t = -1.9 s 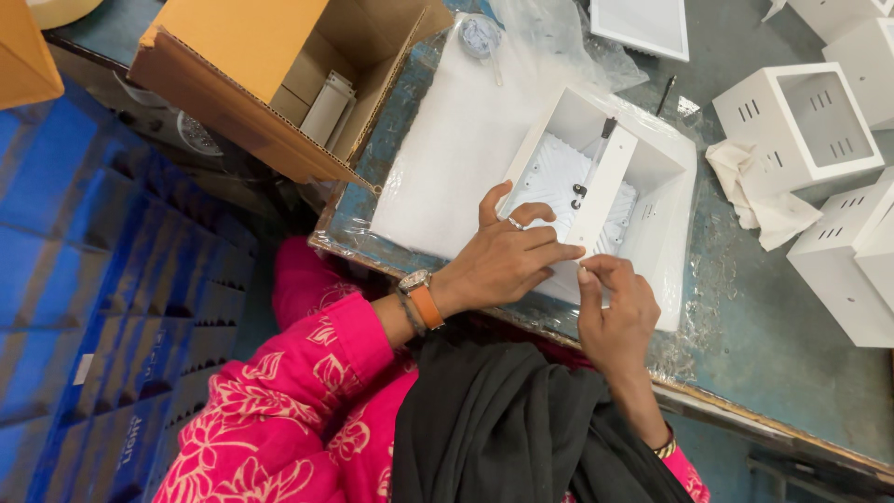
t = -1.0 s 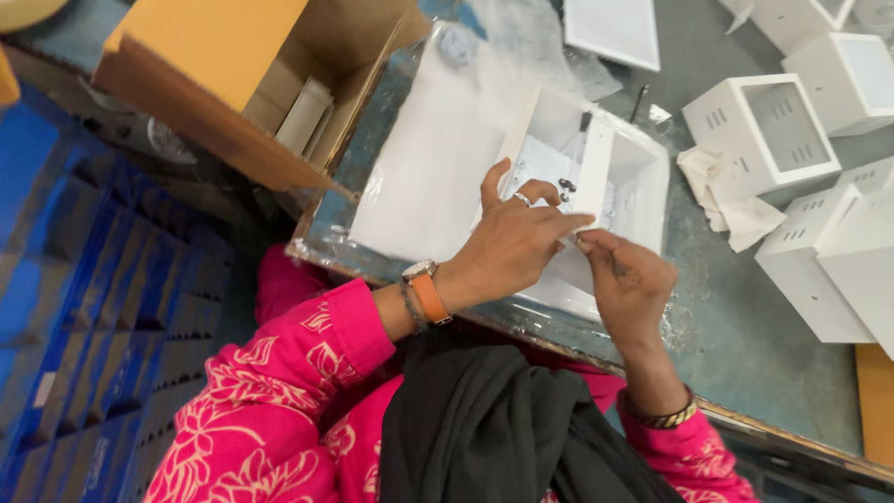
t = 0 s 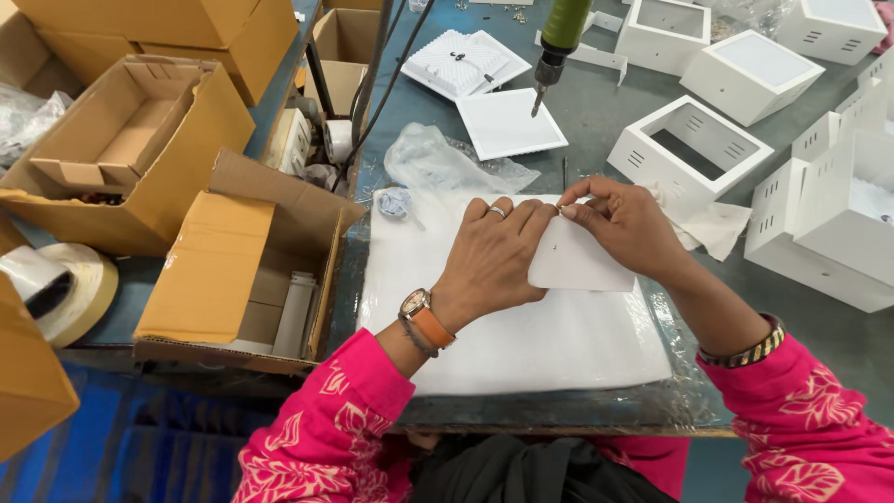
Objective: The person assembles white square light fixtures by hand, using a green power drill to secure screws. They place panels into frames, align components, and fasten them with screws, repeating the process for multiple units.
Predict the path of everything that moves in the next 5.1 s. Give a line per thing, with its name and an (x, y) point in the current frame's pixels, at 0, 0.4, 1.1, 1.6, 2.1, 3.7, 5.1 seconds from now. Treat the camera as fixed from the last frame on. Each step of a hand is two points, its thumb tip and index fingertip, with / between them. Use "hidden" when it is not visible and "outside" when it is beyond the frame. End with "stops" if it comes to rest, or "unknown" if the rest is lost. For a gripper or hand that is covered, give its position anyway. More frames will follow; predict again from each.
white square light fixture: (566, 249) (567, 247) (542, 229) (538, 212) (548, 219) (539, 245) (539, 247)
green power drill: (562, 31) (562, 31) (562, 31) (562, 31) (562, 31) (612, 23) (494, 158)
left hand: (541, 276)/(546, 213) (543, 277)/(552, 212) (536, 269)/(548, 197) (536, 246)/(543, 178) (541, 241)/(546, 165) (524, 287)/(528, 209) (524, 286)/(517, 229)
right hand: (567, 211)/(566, 206) (578, 212)/(580, 204) (561, 223)/(557, 217) (581, 213)/(556, 194) (591, 201)/(558, 188) outside (810, 192)/(651, 112)

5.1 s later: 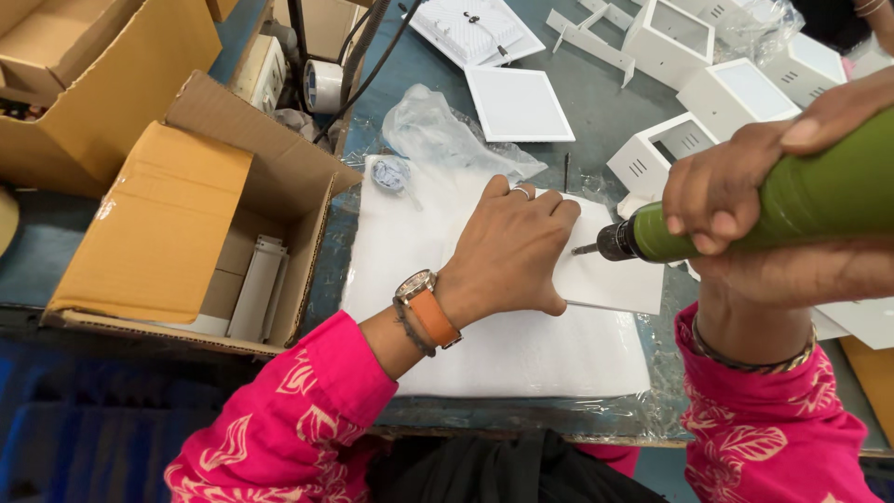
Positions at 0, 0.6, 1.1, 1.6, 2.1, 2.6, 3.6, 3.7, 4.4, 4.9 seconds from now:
white square light fixture: (576, 258) (569, 293) (552, 334) (655, 301) (571, 303) (563, 304) (577, 290) (580, 282) (566, 237) (550, 287)
green power drill: (768, 203) (848, 102) outside stops
left hand: (552, 298)/(554, 235) (544, 337)/(578, 247) (521, 395)/(546, 321) (541, 373)/(516, 236) (556, 391)/(596, 273) (548, 360)/(565, 247) (549, 333)/(567, 249) (555, 324)/(563, 245) (545, 285)/(544, 195) (517, 328)/(535, 240)
right hand: outside/(778, 141) outside/(839, 5) (698, 198)/(697, 168) (680, 312)/(667, 260) (562, 323)/(596, 253) (558, 358)/(597, 251) (583, 345)/(646, 232) (622, 318)/(674, 219) (587, 287)/(587, 276) (584, 281)/(587, 275)

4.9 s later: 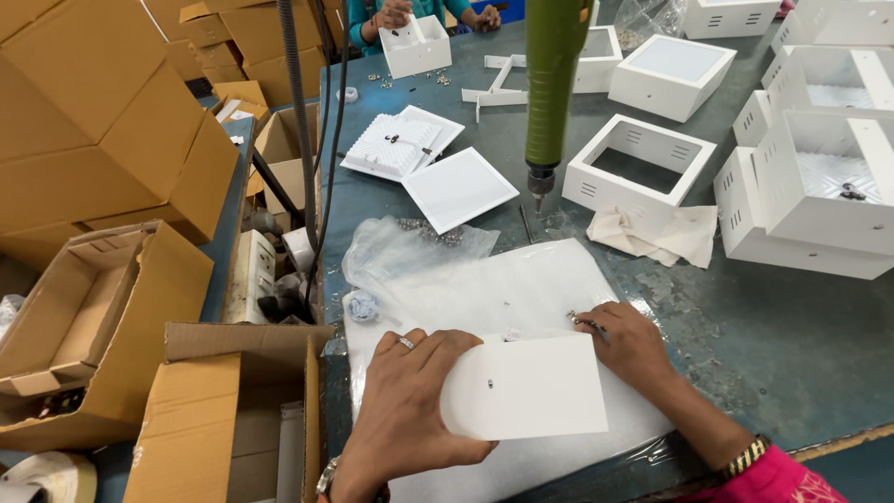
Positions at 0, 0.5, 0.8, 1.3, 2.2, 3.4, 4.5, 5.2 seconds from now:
white square light fixture: (500, 386) (513, 399) (518, 409) (519, 398) (513, 377) (489, 387) (502, 389) (504, 386)
green power drill: (552, 77) (552, 77) (552, 77) (552, 77) (552, 77) (552, 77) (549, 349) (438, 422)
left hand: (483, 439)/(470, 347) (491, 454)/(478, 368) (501, 470)/(485, 372) (506, 460)/(491, 364) (502, 443)/(486, 341) (488, 441)/(476, 346) (497, 442)/(484, 344) (496, 445)/(485, 344)
right hand: (582, 327)/(583, 319) (578, 324)/(583, 319) (580, 319)/(586, 321) (579, 324)/(586, 324) (573, 351)/(571, 342) (537, 384)/(507, 367) (657, 262)/(646, 259) (647, 295)/(563, 271)

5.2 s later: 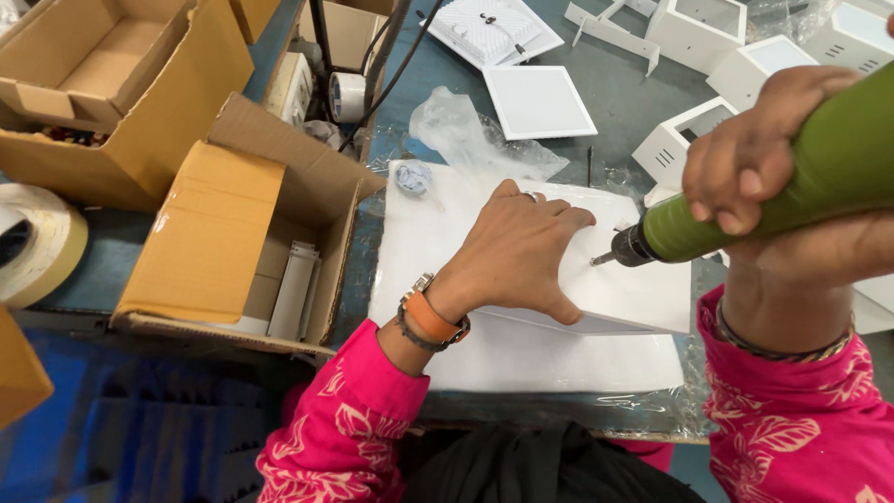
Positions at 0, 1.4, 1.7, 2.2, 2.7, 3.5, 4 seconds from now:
white square light fixture: (594, 268) (553, 349) (543, 333) (554, 321) (632, 349) (575, 360) (548, 325)
green power drill: (782, 182) (793, 142) (777, 36) stops
left hand: (565, 316)/(586, 227) (508, 418)/(531, 397) (498, 405)/(528, 383) (570, 400)/(544, 358) (516, 275)/(503, 290) (522, 370)/(485, 319) (479, 313)/(486, 310)
right hand: outside/(781, 153) (717, 150)/(706, 138) (622, 263)/(628, 242) (635, 316)/(627, 271) (763, 463)/(701, 324) (628, 338)/(609, 313) (607, 330)/(596, 294)

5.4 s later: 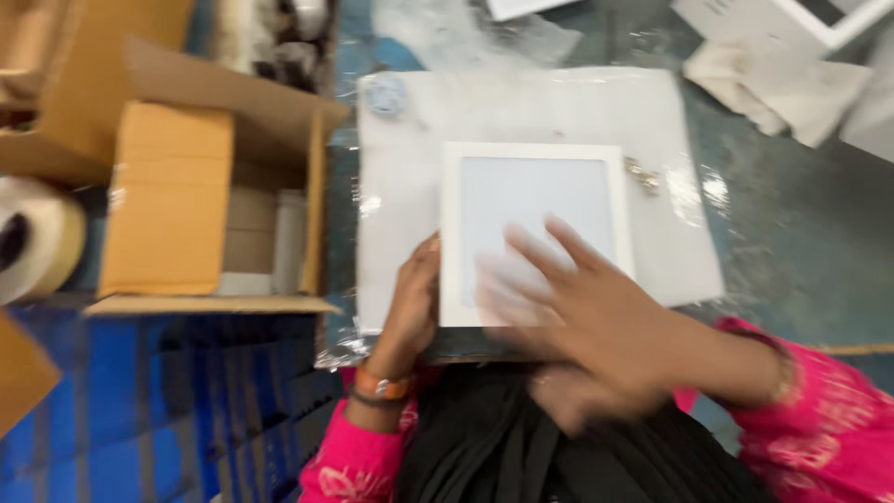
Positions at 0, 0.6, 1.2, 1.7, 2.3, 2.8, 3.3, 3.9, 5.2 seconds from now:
white square light fixture: (535, 233) (535, 246) (525, 241) (503, 240) (493, 240) (498, 253) (507, 243) (486, 224) (490, 221)
left hand: (441, 247)/(464, 229) (447, 234)/(473, 224) (442, 235)/(468, 222) (426, 233)/(456, 230) (423, 235)/(451, 229) (421, 238)/(450, 236) (422, 237)/(449, 237) (404, 232)/(433, 226) (491, 250)/(449, 230)
right hand: (534, 418)/(476, 335) (657, 330)/(652, 286) (653, 379)/(621, 291) (667, 356)/(618, 293) (668, 343)/(616, 283) (615, 224)/(596, 178) (506, 215)/(502, 128) (453, 339)/(403, 253) (680, 317)/(699, 226)

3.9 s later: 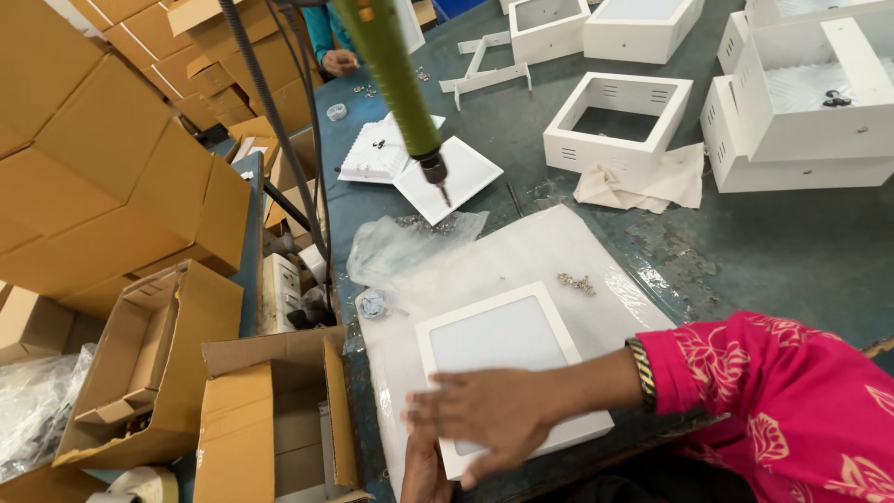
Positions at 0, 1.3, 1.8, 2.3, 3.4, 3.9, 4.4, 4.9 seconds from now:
white square light fixture: (510, 370) (505, 367) (740, 274) (767, 268) (809, 247) stops
empty white square frame: (617, 123) (617, 123) (617, 123) (617, 123) (617, 123) (617, 123) (602, 97) (673, 226)
left hand: (423, 406)/(448, 391) (478, 394)/(455, 391) (732, 268)/(695, 241) (787, 265)/(714, 237) (658, 289)/(655, 247) (517, 266)/(518, 292) (540, 265)/(539, 293) (461, 259)/(493, 235)
right hand: (468, 481)/(413, 423) (625, 389)/(614, 313) outside outside outside (544, 209)/(545, 179) (576, 140)/(589, 113) (806, 213)/(733, 196)

